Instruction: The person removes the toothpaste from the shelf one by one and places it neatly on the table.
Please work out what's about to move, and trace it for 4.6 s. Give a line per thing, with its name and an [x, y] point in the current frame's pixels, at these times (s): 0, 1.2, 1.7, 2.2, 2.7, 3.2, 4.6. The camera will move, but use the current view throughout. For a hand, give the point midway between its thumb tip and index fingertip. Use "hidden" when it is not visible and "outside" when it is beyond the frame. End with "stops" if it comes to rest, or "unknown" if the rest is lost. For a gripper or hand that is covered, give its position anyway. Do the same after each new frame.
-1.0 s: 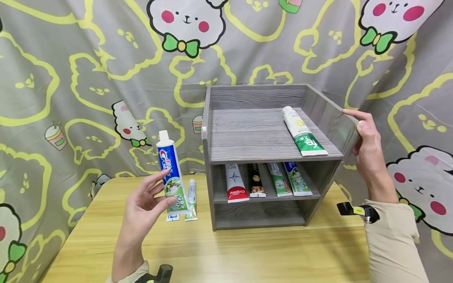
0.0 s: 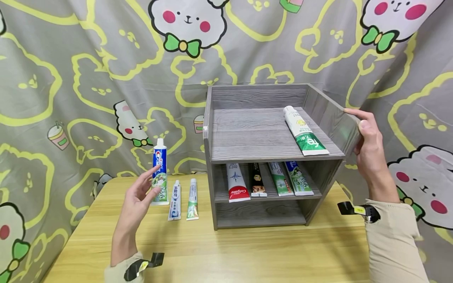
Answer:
blue and green Crest toothpaste tube: [160, 172] [161, 190] [162, 195] [162, 196] [162, 197] stops
left hand: [157, 177] [159, 191] [158, 196] [159, 198] [159, 200] [158, 198] [173, 183]

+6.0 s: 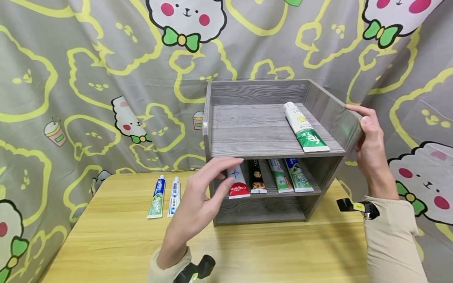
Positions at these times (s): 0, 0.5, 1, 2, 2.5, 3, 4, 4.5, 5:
white and green fe toothpaste tube: [303, 127] [303, 127] [303, 127] [302, 126] [293, 123] [296, 116] [289, 118] [277, 124] [255, 126]
left hand: [238, 172] [265, 141] [298, 126] [311, 124] [305, 126] [305, 120] [289, 120] [279, 132] [256, 140]

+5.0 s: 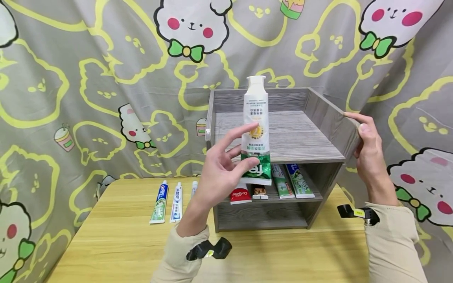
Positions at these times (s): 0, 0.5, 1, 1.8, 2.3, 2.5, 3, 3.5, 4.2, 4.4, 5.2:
white and green fe toothpaste tube: [256, 131] [234, 138] [211, 149] [179, 172] [163, 169] [158, 170] [148, 173] [144, 175] [140, 185] [141, 189] [142, 198]
left hand: [257, 145] [235, 152] [211, 164] [177, 185] [160, 183] [153, 181] [145, 180] [140, 180] [137, 188] [135, 191] [138, 200]

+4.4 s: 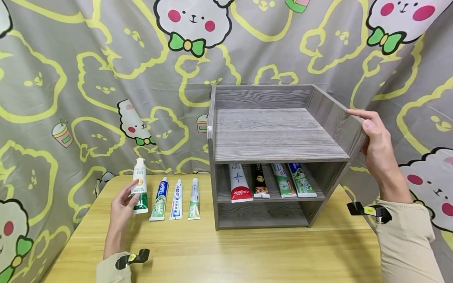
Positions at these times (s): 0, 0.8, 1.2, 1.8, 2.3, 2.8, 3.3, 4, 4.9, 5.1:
white and green fe toothpaste tube: [140, 186] [142, 195] [143, 198] stops
left hand: [135, 188] [138, 198] [139, 199] [137, 200] [136, 200] [137, 193] [149, 184] [162, 182] [205, 198] [217, 201]

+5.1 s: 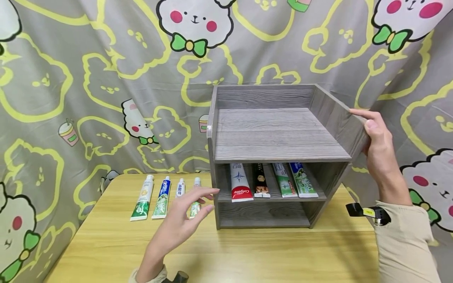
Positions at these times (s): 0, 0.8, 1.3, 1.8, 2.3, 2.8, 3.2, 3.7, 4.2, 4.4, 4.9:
white and red Colgate toothpaste tube: [239, 178] [239, 178] [240, 173] [242, 172] [240, 172] [240, 174] [241, 180] [244, 192] [244, 200] [242, 204] [235, 218]
left hand: [217, 200] [247, 182] [247, 173] [244, 170] [242, 171] [242, 170] [243, 172] [248, 181] [250, 194] [245, 198] [239, 213]

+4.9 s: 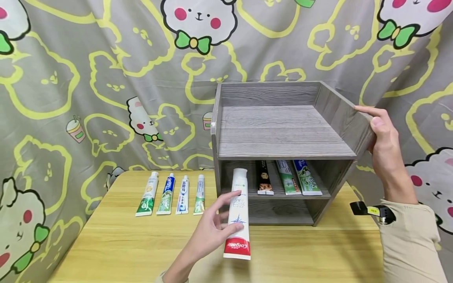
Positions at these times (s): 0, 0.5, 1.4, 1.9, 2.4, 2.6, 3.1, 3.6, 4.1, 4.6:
white and red Colgate toothpaste tube: [239, 214] [228, 230] [202, 241] [196, 242] [198, 242] [199, 244] [197, 246] [197, 247] [197, 247] [194, 265]
left hand: [242, 210] [230, 225] [206, 232] [201, 234] [201, 235] [202, 236] [202, 240] [201, 241] [199, 238] [206, 226]

